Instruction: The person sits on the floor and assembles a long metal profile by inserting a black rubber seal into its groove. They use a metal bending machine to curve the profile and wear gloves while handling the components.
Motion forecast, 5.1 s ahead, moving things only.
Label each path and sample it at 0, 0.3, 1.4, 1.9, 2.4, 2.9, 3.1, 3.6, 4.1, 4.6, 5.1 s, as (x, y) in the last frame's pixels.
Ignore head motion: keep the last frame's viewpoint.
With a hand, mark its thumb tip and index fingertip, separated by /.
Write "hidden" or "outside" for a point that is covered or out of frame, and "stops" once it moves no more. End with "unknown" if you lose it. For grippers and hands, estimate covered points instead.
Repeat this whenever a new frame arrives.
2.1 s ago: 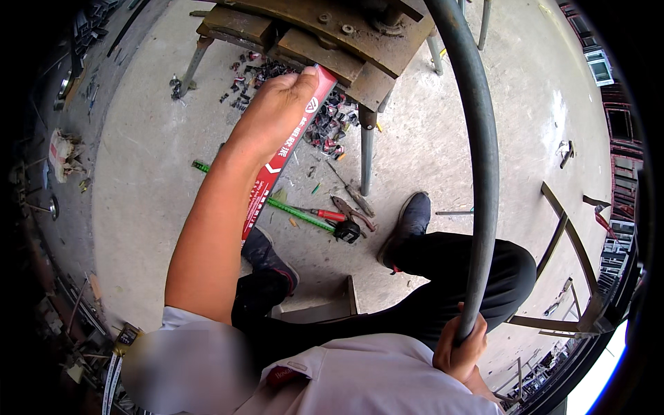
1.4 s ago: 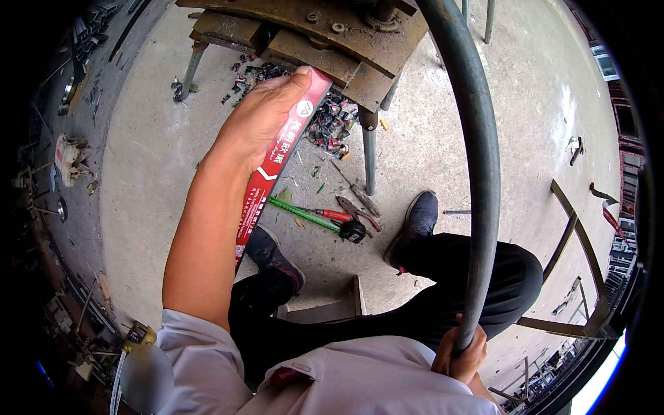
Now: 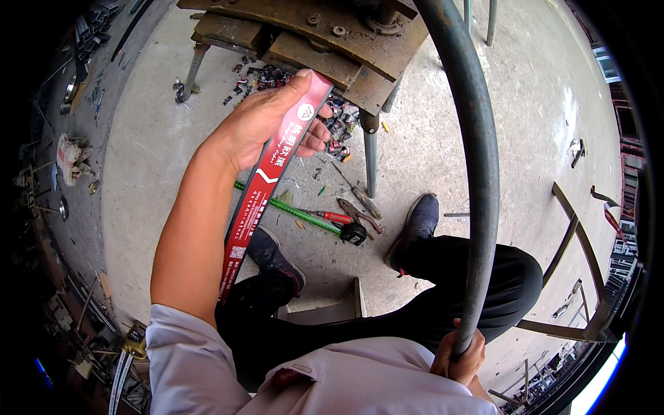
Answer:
metal profile with red film and white chevrons: (268, 174) (267, 174) (266, 174) (266, 174) (265, 174) (269, 172) (268, 172) (270, 172) (271, 171) (276, 167) (278, 165)
long gray steel lever handle: (481, 153) (481, 152) (486, 149) (479, 154) (480, 153) (483, 148) (484, 145) (489, 144) (497, 149) hidden hidden
right hand: (448, 336)/(466, 324) (448, 336)/(466, 324) (449, 335)/(466, 324) (455, 336)/(461, 325) (447, 338)/(464, 326) (451, 334)/(466, 320) (454, 331)/(466, 318) (462, 328)/(468, 315) (462, 333)/(472, 321) unknown

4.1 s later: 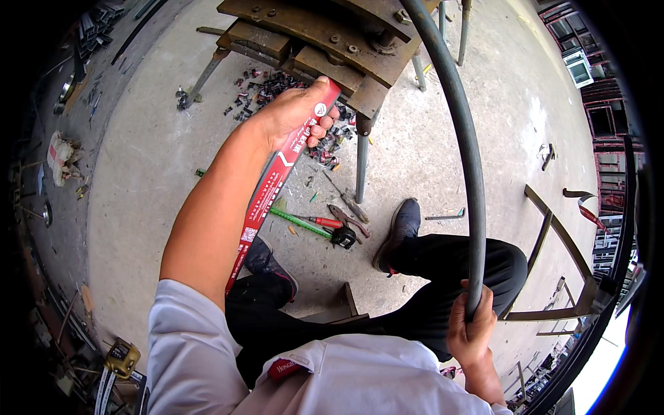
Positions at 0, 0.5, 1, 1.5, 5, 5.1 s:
metal profile with red film and white chevrons: (282, 163) (281, 164) (281, 166) (270, 174) (272, 180) (272, 180)
long gray steel lever handle: (468, 139) (586, 132) hidden hidden hidden hidden
right hand: (461, 298)/(469, 285) (587, 367)/(599, 335) unknown

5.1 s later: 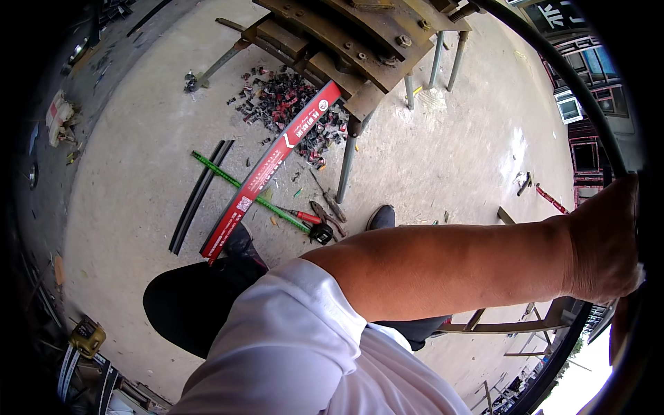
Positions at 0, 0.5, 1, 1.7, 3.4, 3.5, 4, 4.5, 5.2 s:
metal profile with red film and white chevrons: (272, 160) (272, 160) (272, 160) (272, 160) (231, 197) (215, 211) (265, 246) (300, 233) (318, 236)
long gray steel lever handle: (581, 91) (543, 114) (482, 135) (434, 126) hidden hidden hidden hidden hidden
left hand: (620, 258)/(612, 250) (572, 274)/(567, 262) (510, 264)/(504, 259) (415, 205)/(443, 195) (231, 205)/(213, 190) (224, 216)/(205, 198) (251, 234)/(238, 218) (259, 219)/(264, 191) (272, 217)/(277, 195)
right hand: (608, 289)/(609, 288) (564, 304)/(566, 291) (490, 286)/(498, 279) (439, 251)/(447, 255) unknown

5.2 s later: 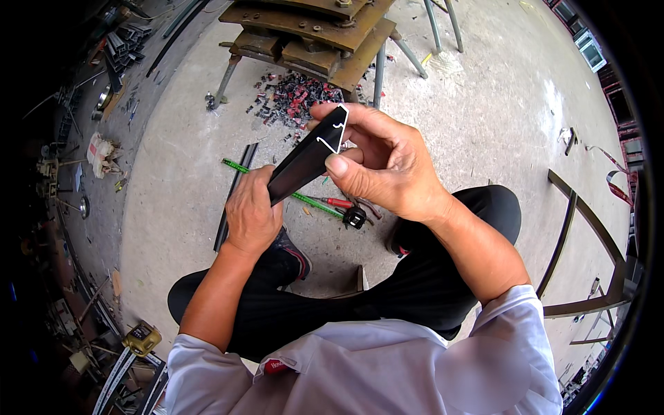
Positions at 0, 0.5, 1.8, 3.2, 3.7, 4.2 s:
metal profile with red film and white chevrons: (280, 187) (310, 208) (317, 219) (314, 216) stops
left hand: (276, 192)/(271, 167) (332, 220)/(328, 214) (343, 237)/(338, 238) (339, 228)/(334, 231) (340, 228)/(335, 229) (340, 225)/(334, 225)
right hand: (328, 165)/(318, 116) (315, 153)/(314, 144) (311, 152)/(312, 151) (312, 161)/(316, 158) stops

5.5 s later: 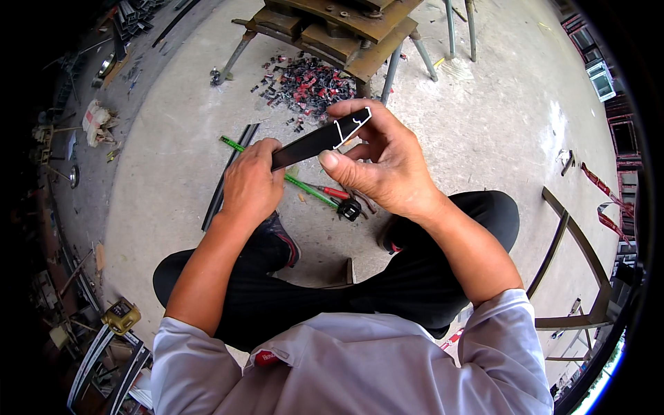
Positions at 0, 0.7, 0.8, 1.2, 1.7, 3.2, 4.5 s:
metal profile with red film and white chevrons: (280, 159) (277, 155) (279, 150) (305, 132) (295, 189) (287, 214) (291, 200)
black channel profile with red printed film: (224, 178) (224, 178) (224, 178) (224, 178) (224, 178) (223, 148) (103, 143)
black tape measure with green blade: (349, 209) (349, 209) (349, 209) (349, 209) (349, 209) (349, 209) (331, 197)
left hand: (281, 163)/(275, 148) (269, 164)/(271, 141) (268, 164)/(269, 143) (238, 175)/(231, 165) (188, 183)/(186, 185) (220, 216)/(210, 208) (144, 194)/(139, 195)
right hand: (321, 164)/(334, 114) (328, 153)/(338, 112) (336, 140)/(346, 107) (379, 106)/(370, 109) (367, 163)/(360, 175) (342, 219)/(338, 227) (320, 188)/(319, 193)

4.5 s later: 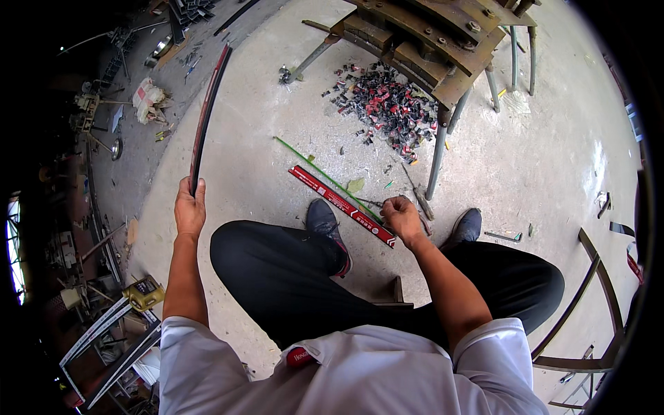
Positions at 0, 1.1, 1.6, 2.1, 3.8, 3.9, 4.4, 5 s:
black channel profile with red printed film: (206, 116) (457, 198) (466, 194) (468, 192) (474, 199) (472, 199) (465, 201) (463, 200)
black tape measure with green blade: (392, 214) (433, 239) (433, 239) (433, 239) (433, 239) (433, 239) (433, 239) hidden
left hand: (201, 181)/(195, 181) (377, 190)/(376, 153) (381, 186)/(377, 167) (377, 181)/(374, 166) (373, 195)/(392, 196) (376, 197)/(394, 200) (377, 200)/(391, 204) (405, 168)/(413, 206)
right hand: (385, 203)/(382, 208) (432, 187)/(421, 177) (445, 184)/(438, 166) (443, 180)/(438, 164) (458, 170)/(462, 164) (457, 169)/(463, 161) (452, 172)/(458, 163) (440, 174)/(468, 159)

